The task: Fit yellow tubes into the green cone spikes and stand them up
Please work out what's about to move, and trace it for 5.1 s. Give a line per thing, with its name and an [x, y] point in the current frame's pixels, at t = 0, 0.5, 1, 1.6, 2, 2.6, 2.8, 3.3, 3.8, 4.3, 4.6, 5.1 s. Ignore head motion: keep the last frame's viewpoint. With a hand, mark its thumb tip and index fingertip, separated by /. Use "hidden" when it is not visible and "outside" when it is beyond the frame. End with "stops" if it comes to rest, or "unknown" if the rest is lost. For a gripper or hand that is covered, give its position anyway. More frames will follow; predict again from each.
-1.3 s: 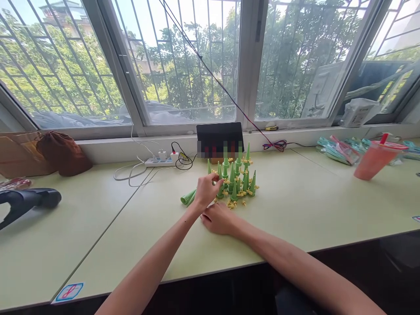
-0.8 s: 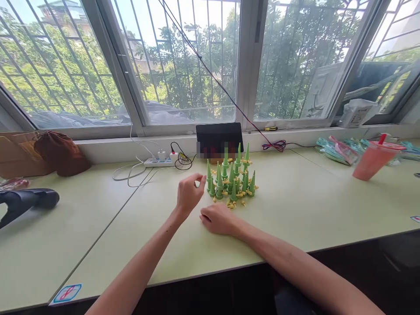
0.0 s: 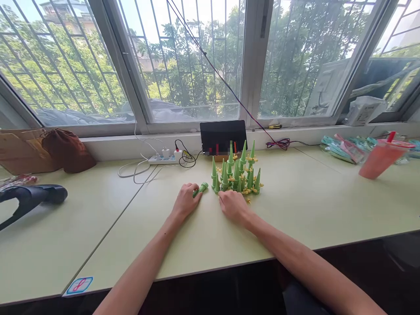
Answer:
left hand: [202, 192]/[200, 192] [201, 193]/[198, 196] [203, 195]/[199, 199] [200, 185]/[199, 190] [201, 186]/[198, 197] [209, 195]/[200, 199] [210, 196]/[201, 199] [210, 198]/[206, 198] [208, 193]/[204, 197] stops
right hand: [221, 197]/[223, 203] [219, 200]/[221, 205] [214, 203]/[217, 206] [216, 204]/[217, 206] [214, 201]/[214, 203] [215, 202]/[215, 203] [217, 203]/[214, 202] [225, 192]/[225, 199] [238, 206]/[233, 204] [253, 200]/[250, 204] [258, 202]/[255, 208] [246, 204]/[244, 209]

